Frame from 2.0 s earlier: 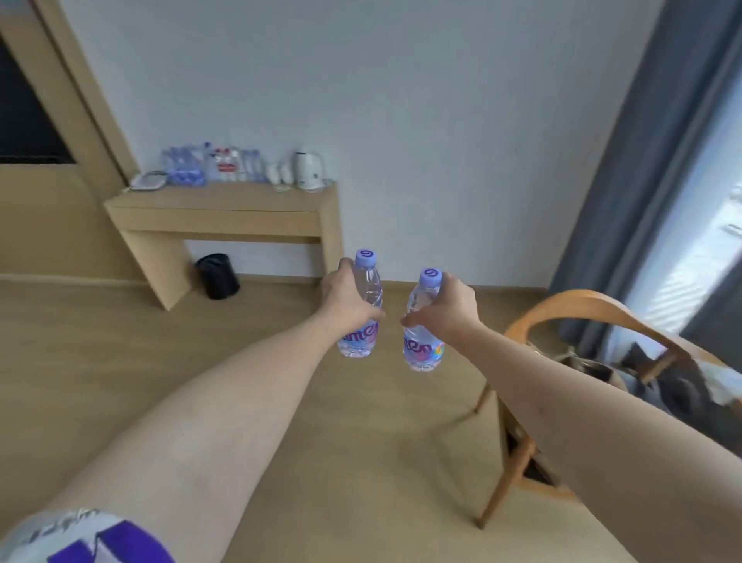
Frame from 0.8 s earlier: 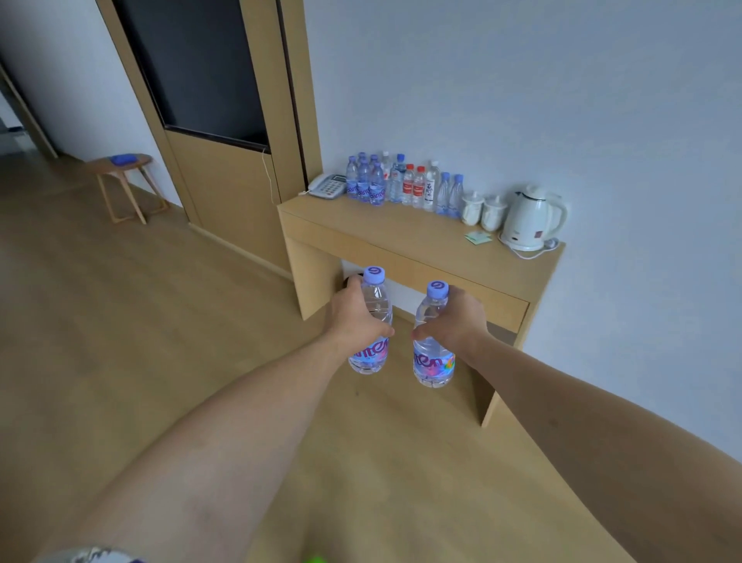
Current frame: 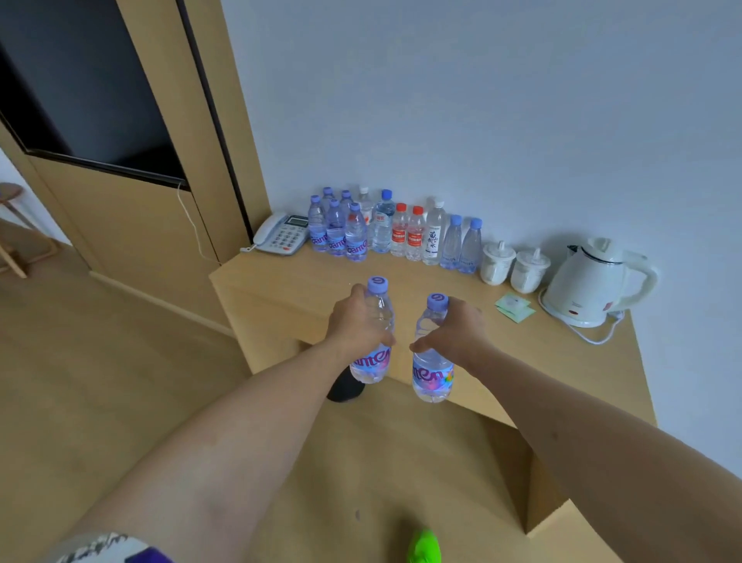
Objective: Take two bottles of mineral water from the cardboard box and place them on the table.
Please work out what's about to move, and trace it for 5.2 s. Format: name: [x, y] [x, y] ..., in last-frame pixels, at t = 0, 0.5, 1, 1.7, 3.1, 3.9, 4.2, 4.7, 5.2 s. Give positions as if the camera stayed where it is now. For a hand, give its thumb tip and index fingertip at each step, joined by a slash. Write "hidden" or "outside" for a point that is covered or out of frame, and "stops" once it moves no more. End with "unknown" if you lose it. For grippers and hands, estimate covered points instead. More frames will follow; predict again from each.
purple-capped Ganten water bottle: [373, 331] [384, 233] [378, 215] [363, 203] [360, 197] [365, 199] [365, 199] hidden hidden
purple-capped Ganten water bottle: [434, 349] [420, 244] [399, 222] [382, 207] [379, 207] [382, 201] [382, 201] hidden hidden
left hand: [400, 340]/[372, 302] [397, 260]/[378, 234] [393, 246]/[386, 228] [379, 229]/[377, 219] [378, 222]/[375, 209] [409, 191]/[411, 187] [466, 216]/[472, 208] [722, 405]/outside unknown
right hand: [407, 348]/[425, 320] [403, 263]/[418, 246] [393, 244]/[409, 234] [388, 230]/[403, 223] [392, 218]/[401, 218] [411, 221]/[427, 212] [463, 237]/[487, 225] [722, 435]/outside unknown

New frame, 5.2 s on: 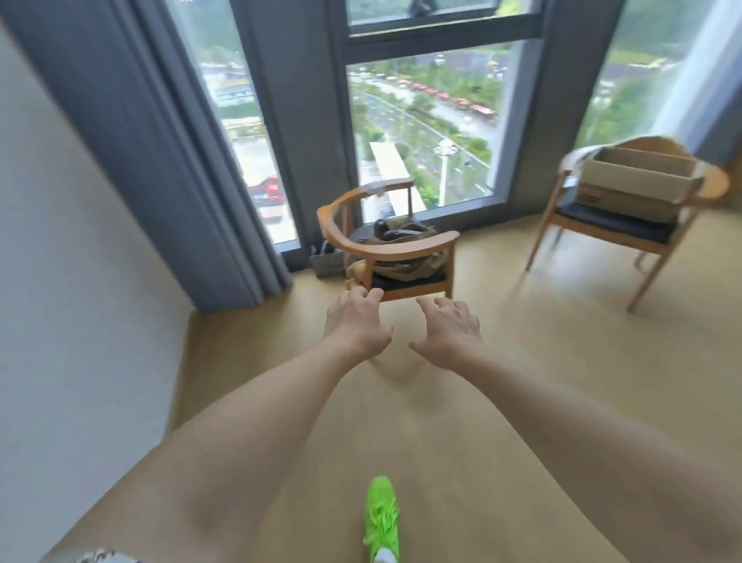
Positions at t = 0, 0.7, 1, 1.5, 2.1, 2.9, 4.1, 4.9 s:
purple-capped Ganten water bottle: hidden hidden hidden hidden [614, 186] [614, 186] [613, 180] [600, 81]
purple-capped Ganten water bottle: hidden hidden hidden hidden [633, 192] [633, 192] [631, 182] [606, 103]
left hand: [396, 324]/[383, 298] [547, 212]/[549, 196] [591, 187]/[592, 176] [621, 152]/[620, 147] [633, 142]/[631, 139] [613, 181]/[607, 179] [616, 181]/[605, 181] [610, 88]/[593, 90]
right hand: [406, 337]/[418, 295] [553, 227]/[577, 213] [604, 199]/[622, 189] [628, 167]/[643, 158] [648, 148]/[660, 146] [639, 188]/[630, 180] [633, 176]/[634, 174] [604, 95]/[611, 95]

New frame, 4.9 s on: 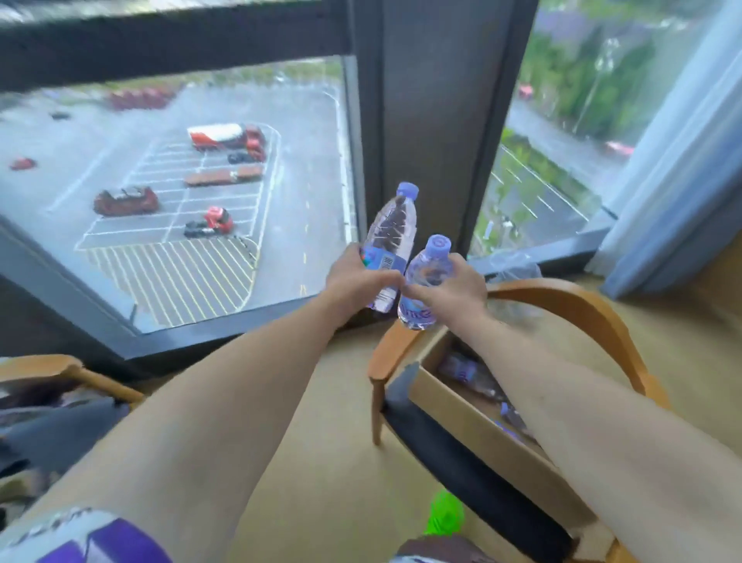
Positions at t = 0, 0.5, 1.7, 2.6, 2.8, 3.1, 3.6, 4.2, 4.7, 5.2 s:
purple-capped Ganten water bottle: [390, 246] outside hidden hidden hidden hidden hidden hidden hidden hidden
purple-capped Ganten water bottle: [425, 282] [35, 370] hidden hidden hidden hidden hidden hidden hidden hidden
left hand: [402, 283]/[378, 261] outside unknown
right hand: [398, 284]/[430, 272] outside/[17, 355] unknown

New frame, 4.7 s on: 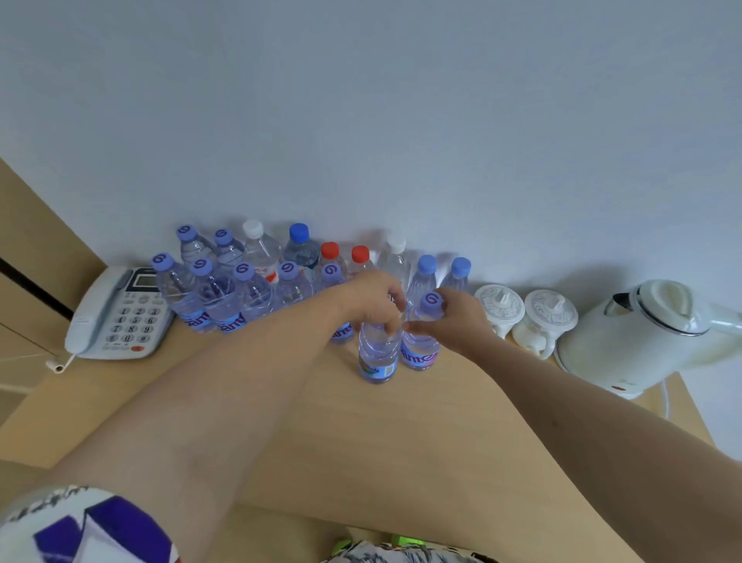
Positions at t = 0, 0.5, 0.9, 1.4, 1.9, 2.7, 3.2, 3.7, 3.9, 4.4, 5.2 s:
purple-capped Ganten water bottle: [379, 342] [374, 318] [375, 314] [378, 313] [374, 313] [376, 313] [372, 313] [372, 297] [372, 297] hidden hidden
purple-capped Ganten water bottle: [423, 331] [419, 322] [419, 321] [419, 317] [413, 312] [415, 313] [412, 315] [418, 292] [418, 292] hidden hidden
left hand: [392, 333]/[404, 310] [382, 296]/[376, 289] [378, 287]/[374, 284] [388, 280]/[371, 277] [370, 285]/[364, 281] [380, 290]/[364, 279] [391, 276]/[386, 252] [520, 341]/[529, 293] [705, 494]/[734, 424] unknown
right hand: [402, 325]/[431, 314] [409, 324]/[425, 302] [409, 320]/[420, 295] [404, 310]/[422, 294] [407, 306]/[416, 292] [405, 305]/[414, 289] [401, 308]/[421, 281] [528, 386]/[582, 354] [701, 551]/outside unknown

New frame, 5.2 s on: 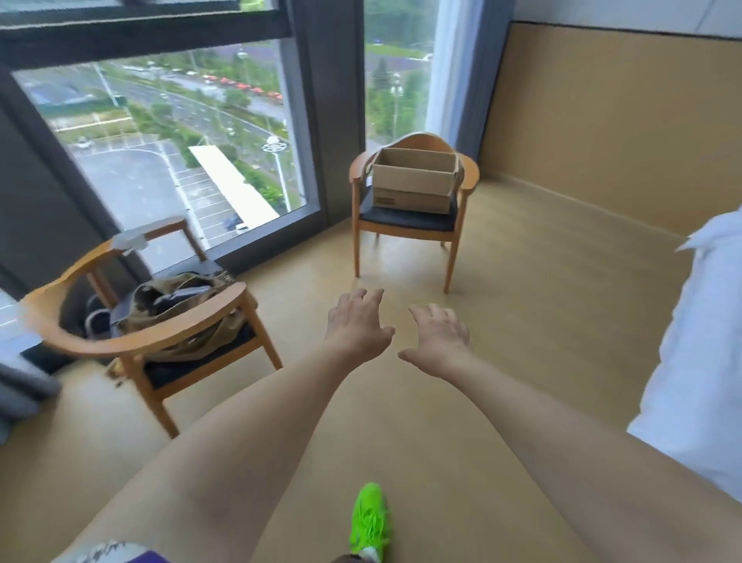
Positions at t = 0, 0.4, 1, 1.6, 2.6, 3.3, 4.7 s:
purple-capped Ganten water bottle: hidden hidden hidden [403, 141] [399, 177] [403, 174] [238, 137]
purple-capped Ganten water bottle: hidden hidden hidden [430, 142] [431, 181] [429, 174] [276, 117]
left hand: [391, 326]/[377, 287] [431, 229]/[426, 202] [440, 174]/[433, 159] [410, 152]/[406, 147] [397, 186]/[396, 182] [403, 183]/[396, 181] [250, 136]/[230, 145]
right hand: [398, 349]/[412, 308] [439, 246]/[456, 222] [442, 182]/[452, 168] [421, 155]/[429, 151] [425, 191]/[418, 188] [423, 181]/[419, 180] [259, 134]/[256, 119]

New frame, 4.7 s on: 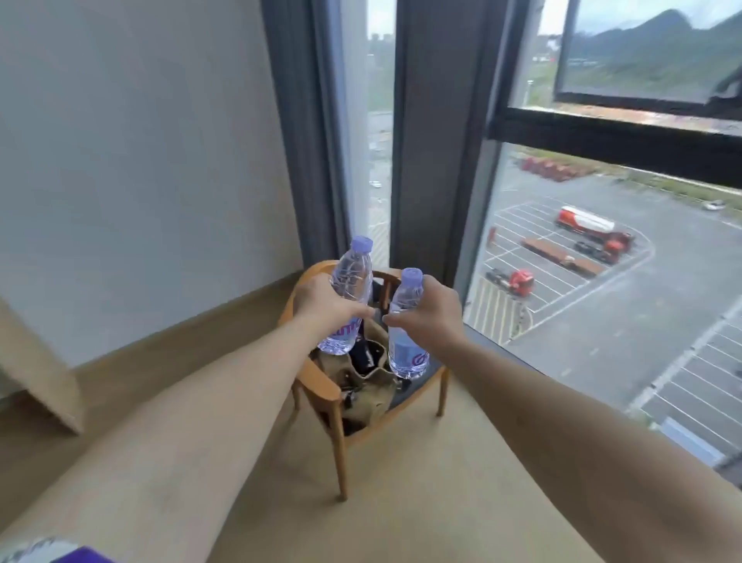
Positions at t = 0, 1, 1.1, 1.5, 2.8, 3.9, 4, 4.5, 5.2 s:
purple-capped Ganten water bottle: [347, 297] outside outside outside outside outside outside outside outside
purple-capped Ganten water bottle: [408, 325] outside outside outside outside outside outside outside outside
left hand: [378, 310]/[349, 296] outside outside outside outside outside outside outside outside
right hand: [381, 319]/[405, 303] outside outside outside outside outside outside outside outside

